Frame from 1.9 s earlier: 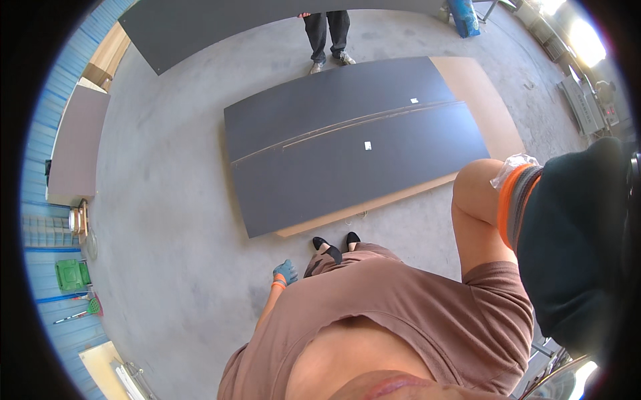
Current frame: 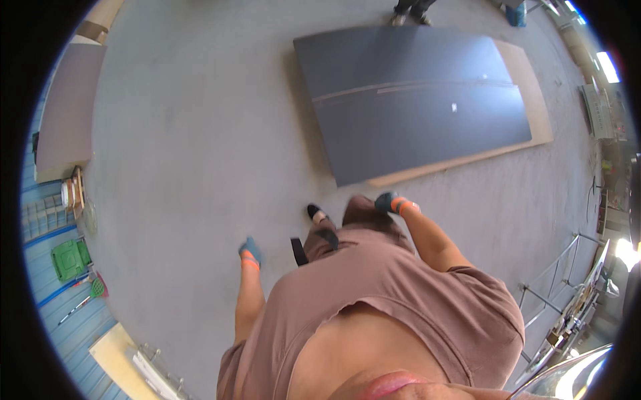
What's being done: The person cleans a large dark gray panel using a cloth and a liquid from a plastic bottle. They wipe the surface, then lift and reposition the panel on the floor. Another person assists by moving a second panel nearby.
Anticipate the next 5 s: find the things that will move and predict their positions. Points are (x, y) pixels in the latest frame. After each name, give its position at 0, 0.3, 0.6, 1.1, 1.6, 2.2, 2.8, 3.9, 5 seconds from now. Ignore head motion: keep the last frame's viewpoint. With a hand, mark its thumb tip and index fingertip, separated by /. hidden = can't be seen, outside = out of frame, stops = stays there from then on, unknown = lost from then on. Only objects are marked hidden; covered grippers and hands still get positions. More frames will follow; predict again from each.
dark gray panel with a partial groove: (431, 125) (431, 125) (431, 125) (431, 125) (431, 125) (358, 131) (358, 131) (352, 130) (396, 121)
left hand: (251, 233)/(258, 234) (248, 190)/(251, 193) (242, 162)/(244, 167) (236, 111)/(239, 103) (304, 109)/(320, 104) (315, 115)/(334, 112) (315, 116)/(333, 112) (318, 107)/(328, 100) (316, 106)/(326, 99)
right hand: (379, 203)/(382, 204) (368, 192)/(370, 195) (340, 176)/(344, 179) (303, 151)/(309, 156) (319, 155)/(334, 155) (323, 141)/(343, 139) stops

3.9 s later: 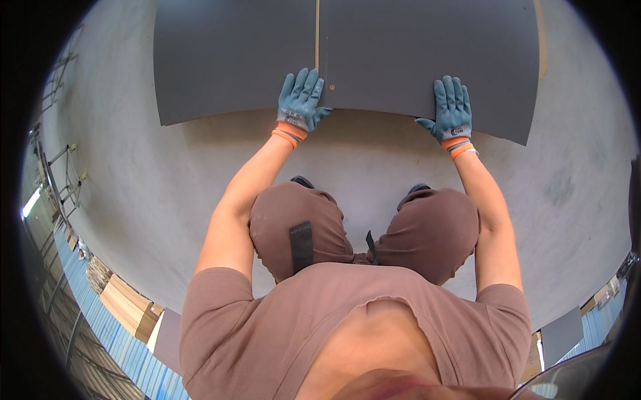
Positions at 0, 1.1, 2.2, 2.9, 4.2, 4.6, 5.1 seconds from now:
dark gray panel with a partial groove: (426, 52) outside outside stops
left hand: (332, 105)/(321, 78) (328, 110)/(317, 80) (251, 254)/(254, 246) (140, 279)/(152, 270) unknown
right hand: (417, 118)/(439, 81) (415, 120)/(439, 79) (281, 71)/(299, 59) (442, 324)/(450, 308) (108, 99)/(132, 99) (113, 5)/outside unknown

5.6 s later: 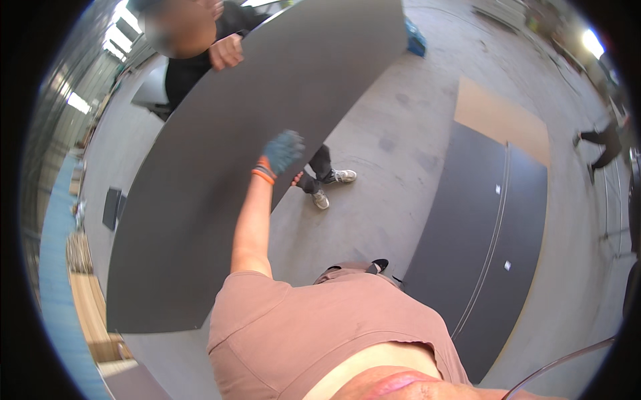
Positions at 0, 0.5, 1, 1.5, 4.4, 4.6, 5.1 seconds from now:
dark gray panel with a full-length groove: (461, 225) (461, 225) (461, 225) (464, 273) (461, 256) (457, 260) (475, 283)
left hand: (289, 146)/(294, 140) (385, 213)/(383, 216) (420, 224)/(409, 223) (430, 222)/(420, 224) (418, 219)/(417, 227) (418, 220)/(416, 228) (413, 223)/(410, 232)
right hand: (412, 309)/(411, 309) (421, 308)/(419, 308) (383, 322)/(378, 322) (387, 320)/(372, 315) (471, 301)/(465, 310) (475, 303)/(469, 311) (481, 322)/(474, 331)

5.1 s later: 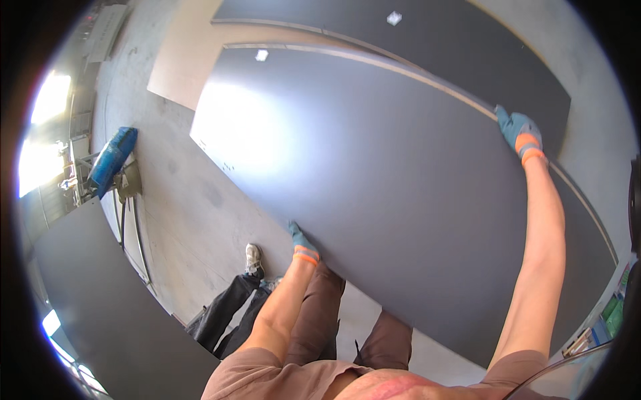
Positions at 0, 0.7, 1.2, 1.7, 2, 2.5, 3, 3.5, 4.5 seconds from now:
dark gray panel with a full-length groove: (391, 175) (488, 222) (527, 258) (572, 304) (601, 313) (566, 345) (553, 366) (550, 373) (569, 354)
left hand: (288, 220)/(310, 214) (303, 256)/(326, 252) (328, 260)/(353, 250) (366, 273)/(396, 251) (456, 302)/(485, 282) (470, 331)/(483, 316) (471, 340)/(484, 330) (483, 345)/(495, 334) (522, 338)/(520, 328)
right hand: (498, 109)/(512, 124) (609, 136)/(608, 152) unknown

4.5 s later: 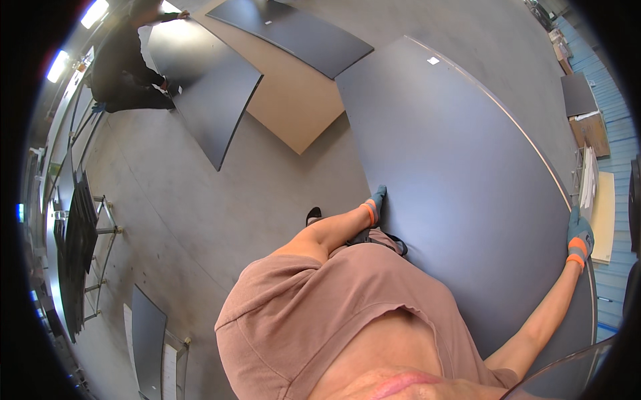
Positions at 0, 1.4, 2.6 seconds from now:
left hand: (385, 183)/(388, 198) (396, 183)/(399, 197) (397, 180)/(402, 190)
right hand: (576, 206)/(578, 222) (574, 215)/(574, 232) (573, 220)/(573, 238)

